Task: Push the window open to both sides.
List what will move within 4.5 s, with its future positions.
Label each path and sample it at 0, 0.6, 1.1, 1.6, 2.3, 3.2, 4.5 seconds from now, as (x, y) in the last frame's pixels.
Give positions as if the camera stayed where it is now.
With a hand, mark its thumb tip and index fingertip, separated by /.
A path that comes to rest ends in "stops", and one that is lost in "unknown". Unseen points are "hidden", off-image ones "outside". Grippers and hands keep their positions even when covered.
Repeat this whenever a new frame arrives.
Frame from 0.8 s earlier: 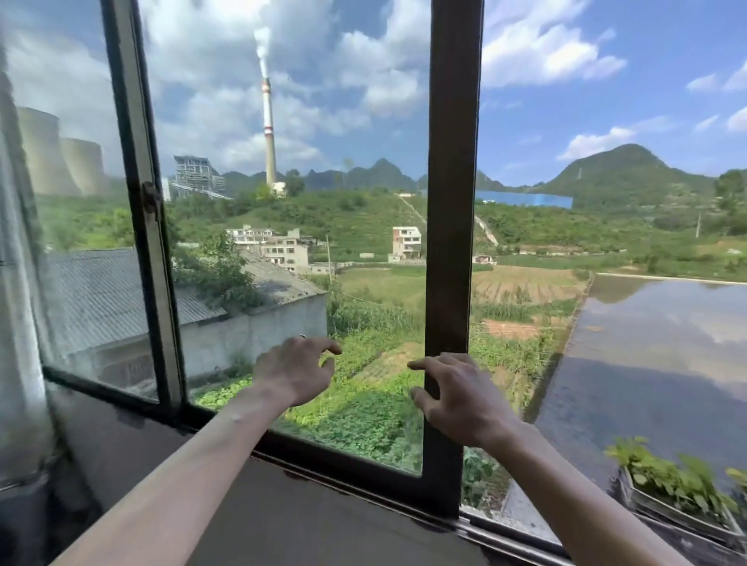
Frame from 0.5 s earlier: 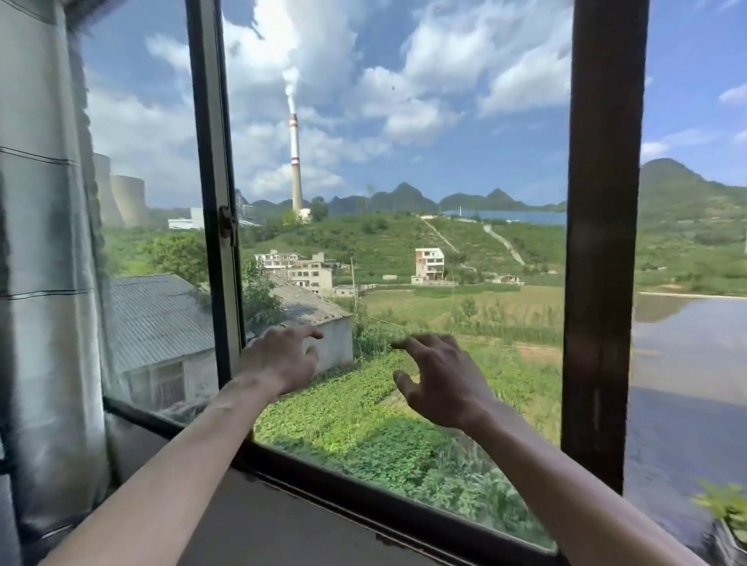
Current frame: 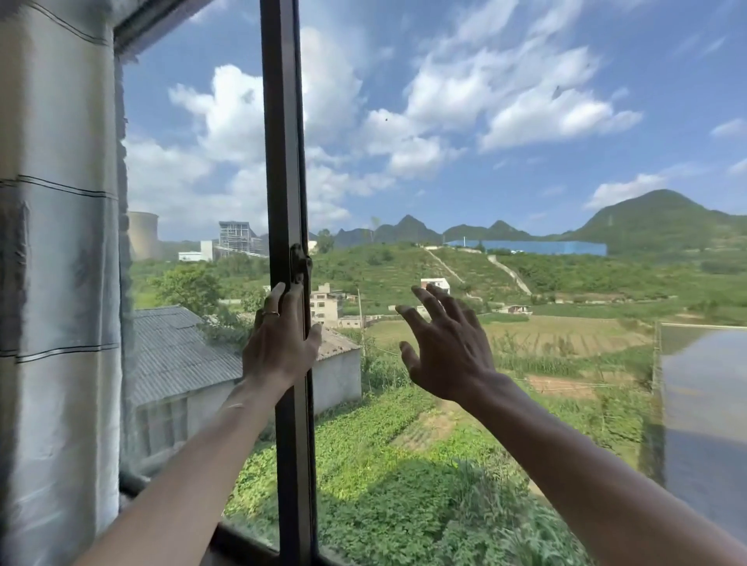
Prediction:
dark-framed sliding glass window pane: (514, 280) (514, 280) (514, 280) (514, 280) (514, 280) (514, 280) (537, 352)
left hand: (317, 324)/(298, 284) (315, 296)/(297, 261) (298, 295)/(298, 263) (286, 261)/(286, 254) (304, 239)/(298, 228) (415, 445)/(418, 411) outside
right hand: (400, 341)/(399, 300) (388, 331)/(394, 279) (388, 329)/(393, 279) (388, 329)/(393, 279) (385, 330)/(392, 279) (486, 470)/(474, 425) outside

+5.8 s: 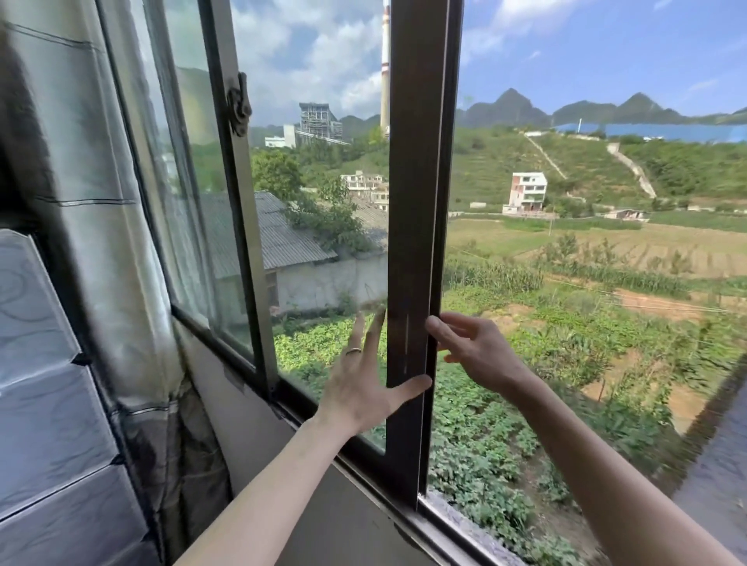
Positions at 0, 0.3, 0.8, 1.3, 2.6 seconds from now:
dark-framed sliding glass window pane: (327, 210) (307, 200) (281, 195) (247, 184) (215, 194)
left hand: (430, 380)/(382, 306) (389, 351)/(348, 291) (338, 324)/(285, 271) (299, 306)/(238, 265) (277, 303)/(242, 273)
right hand: (429, 323)/(421, 320) (380, 301)/(372, 298) (337, 283)/(325, 288) (298, 267)/(288, 279) (276, 267)/(282, 281)

